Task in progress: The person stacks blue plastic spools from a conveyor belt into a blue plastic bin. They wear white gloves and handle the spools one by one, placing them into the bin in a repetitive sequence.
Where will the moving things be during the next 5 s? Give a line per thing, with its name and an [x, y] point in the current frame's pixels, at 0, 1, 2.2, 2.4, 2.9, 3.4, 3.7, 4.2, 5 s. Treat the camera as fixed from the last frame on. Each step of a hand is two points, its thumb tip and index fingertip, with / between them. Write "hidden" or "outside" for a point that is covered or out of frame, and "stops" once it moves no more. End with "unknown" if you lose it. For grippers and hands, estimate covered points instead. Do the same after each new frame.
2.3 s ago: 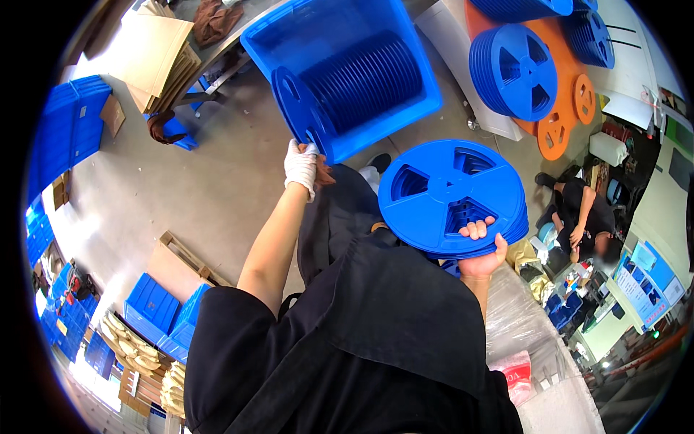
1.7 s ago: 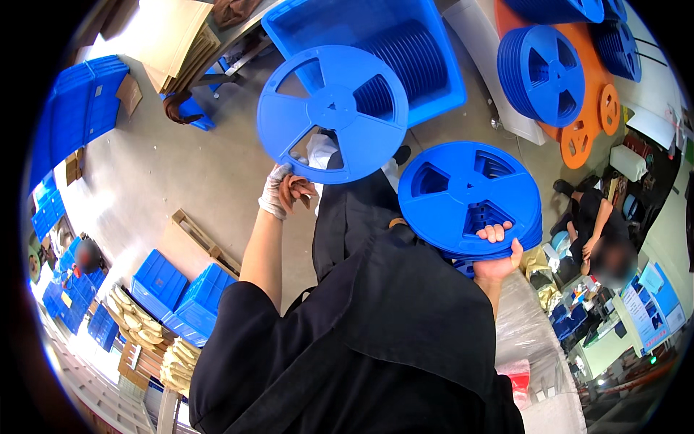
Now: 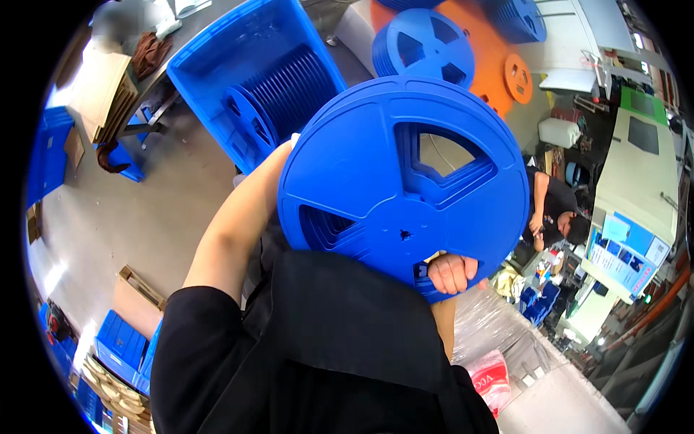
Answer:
stack of blue plastic spools: [403, 190] [367, 169] [351, 171] [346, 172] [343, 157] [335, 125] [321, 89] [325, 70] [299, 80]
brown cloth rag: hidden hidden hidden hidden [234, 184] [246, 193] [194, 125] [197, 152] [206, 198]
blue plastic spool: [250, 117] [250, 117] [238, 109] [246, 110] [209, 127] [217, 124] hidden hidden hidden
blue plastic spool: hidden hidden hidden hidden hidden hidden hidden [320, 74] [199, 105]
left hand: [327, 125]/[322, 113] [296, 143]/[293, 133] [282, 133]/[263, 142] [287, 133]/[278, 138] [237, 153]/[233, 151] [245, 165]/[238, 159] [184, 114]/[184, 108] [240, 114]/[241, 94] [190, 175]/[191, 163]
right hand: [481, 286]/[471, 275] [475, 216]/[457, 206] [411, 179]/[398, 177] [408, 177]/[394, 174] [405, 161]/[391, 159] [406, 125]/[388, 125] [443, 117]/[416, 117] [441, 85]/[412, 86] [344, 40]/[317, 49]

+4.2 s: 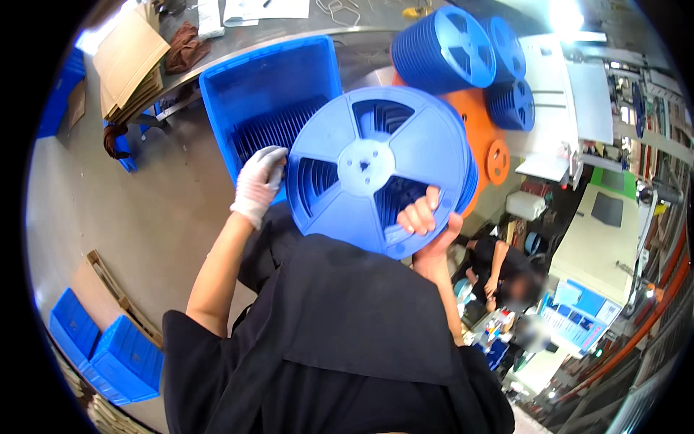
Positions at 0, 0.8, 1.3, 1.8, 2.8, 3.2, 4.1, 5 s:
stack of blue plastic spools: [382, 174] [355, 167] [345, 179] [354, 183] [381, 165] [362, 156] [359, 172] [277, 145]
brown cloth rag: [239, 186] [237, 230] [217, 246] [243, 221] hidden hidden [234, 241] [225, 277]
blue plastic spool: [374, 171] [251, 143] [212, 163] [221, 164] hidden hidden hidden hidden
blue plastic spool: hidden hidden hidden hidden [379, 161] [360, 151] [252, 141] [217, 194]
left hand: [289, 169]/[295, 152] [226, 205]/[228, 193] [200, 223]/[204, 213] [233, 205]/[216, 186] [289, 196]/[310, 178] [283, 196]/[298, 179] [220, 211]/[231, 202] [208, 254]/[213, 250]
right hand: [456, 213]/[436, 205] [399, 152]/[376, 148] [406, 179]/[385, 172] [408, 189]/[390, 181] [461, 205]/[448, 202] [457, 189]/[442, 184] [399, 168]/[382, 162] [290, 139]/[283, 144]

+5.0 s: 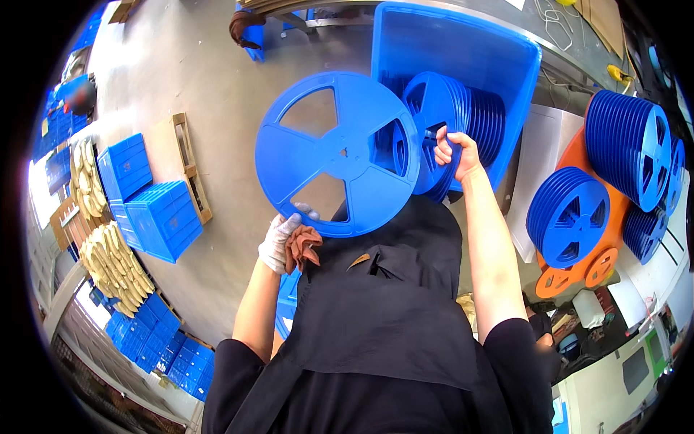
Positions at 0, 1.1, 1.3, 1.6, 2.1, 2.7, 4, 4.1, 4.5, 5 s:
stack of blue plastic spools: [434, 132] [434, 144] [417, 127] [418, 130] [421, 123] [468, 194] [466, 212] [465, 212] [480, 226] [525, 239]
brown cloth rag: [304, 247] [363, 206] [360, 212] [368, 206] hidden hidden hidden hidden hidden hidden
blue plastic spool: [339, 153] [360, 114] [357, 119] [375, 112] [386, 108] [385, 89] [381, 99] [381, 99] [381, 99] hidden
left hand: [298, 216]/[305, 209] [355, 178]/[356, 170] [355, 185]/[357, 176] [365, 179]/[365, 170] [387, 153]/[374, 140] [399, 105]/[389, 82] [423, 134]/[428, 122] [421, 128]/[436, 116] [405, 158]/[413, 145] [375, 155]/[385, 132]
right hand: [451, 135]/[441, 136] [454, 158]/[447, 159] [427, 133]/[424, 137] [432, 130]/[428, 134] [417, 129]/[414, 132] [482, 240]/[474, 236] [469, 258]/[462, 253] [469, 259]/[461, 252] [479, 268]/[471, 257] [563, 318]/[545, 300]

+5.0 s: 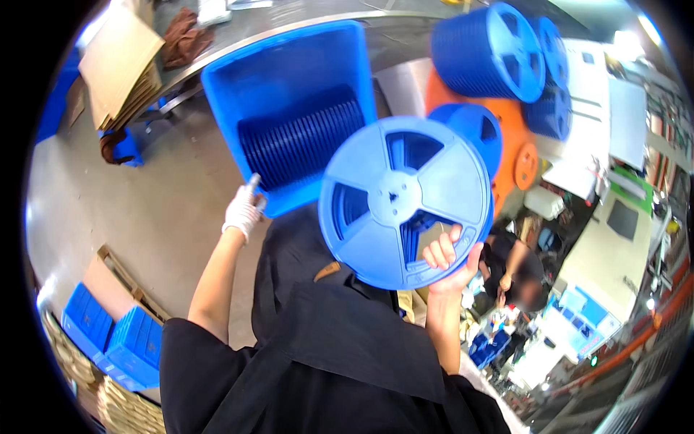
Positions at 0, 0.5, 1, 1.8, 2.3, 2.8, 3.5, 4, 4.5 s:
stack of blue plastic spools: [406, 202] [450, 209] [449, 223] [444, 210] [402, 219] [418, 220] [421, 209] [433, 177] [395, 194]
brown cloth rag: hidden [342, 138] [307, 200] [276, 263] [302, 225] [358, 158] [333, 185] hidden hidden
blue plastic spool: hidden hidden [452, 226] [317, 146] [343, 130] [361, 106] [366, 105] hidden hidden
blue plastic spool: hidden hidden hidden hidden hidden hidden hidden [432, 178] [391, 195]
left hand: [262, 202]/[259, 179] [342, 165]/[347, 130] [332, 214]/[355, 193] [259, 232]/[268, 202] [292, 188]/[296, 172] [351, 129]/[354, 129] [338, 158]/[325, 144] [321, 224]/[347, 205] [302, 247]/[315, 229]
right hand: [485, 243]/[457, 239] [531, 280]/[511, 278] [528, 265]/[505, 263] [464, 235]/[452, 225] [411, 232]/[406, 230] [421, 242]/[416, 244] [435, 236]/[425, 233] [522, 233]/[499, 225] [517, 216]/[481, 204]

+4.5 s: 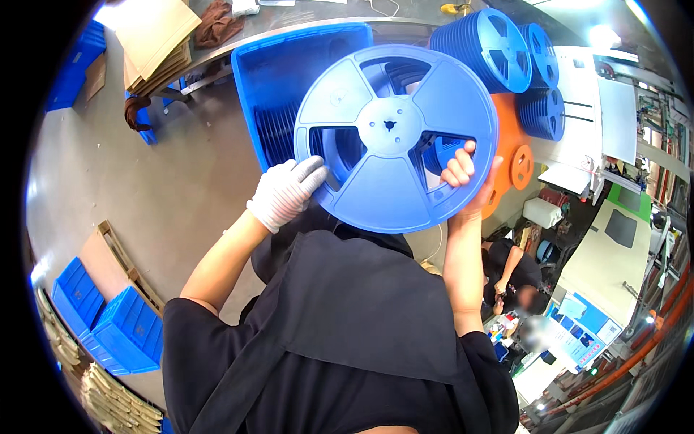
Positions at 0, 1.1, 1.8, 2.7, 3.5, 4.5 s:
stack of blue plastic spools: [396, 139] [421, 188] [425, 191] [432, 188] [434, 136] [413, 192]
brown cloth rag: hidden [339, 161] [362, 148] [349, 151] hidden [324, 187]
blue plastic spool: [393, 135] [350, 96] [364, 88] [368, 85] hidden hidden
blue plastic spool: hidden hidden hidden hidden [436, 133] [356, 94]
left hand: [309, 190]/[323, 171] [335, 133]/[337, 130] [356, 122]/[357, 121] [357, 134]/[349, 125] [333, 156]/[351, 145] [321, 155]/[323, 151]
right hand: [503, 159]/[470, 146] [436, 204]/[425, 206] [436, 213]/[426, 213] [451, 208]/[437, 206] [530, 190]/[500, 161] [431, 197]/[415, 201]

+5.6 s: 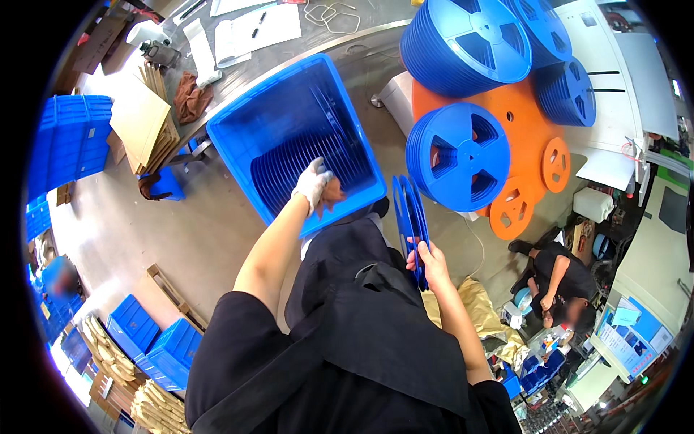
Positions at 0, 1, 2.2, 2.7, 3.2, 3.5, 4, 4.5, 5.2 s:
stack of blue plastic spools: [411, 228] [338, 194] hidden hidden hidden hidden hidden hidden hidden
brown cloth rag: [331, 194] hidden [298, 221] [332, 169] [315, 213] [307, 224] [293, 245] [277, 271] [302, 202]
blue plastic spool: hidden [325, 196] [286, 169] [316, 126] [326, 123] hidden hidden hidden hidden
blue plastic spool: hidden hidden [408, 252] [413, 252] [407, 207] [372, 196] [331, 191] [317, 192] [282, 149]
left hand: [324, 175]/[315, 159] [283, 242]/[292, 227] [283, 196]/[287, 190] [320, 146]/[321, 144] [314, 200]/[310, 177] [296, 219]/[319, 206] [274, 233]/[284, 221] [273, 241]/[285, 234] [289, 178]/[289, 174]
right hand: [423, 239]/[409, 240] [458, 191]/[395, 172] [415, 272]/[416, 268] [418, 278]/[421, 269] [437, 246]/[425, 246] [455, 230]/[431, 235] [447, 209]/[405, 198] [443, 227]/[422, 217] [432, 199]/[450, 178]

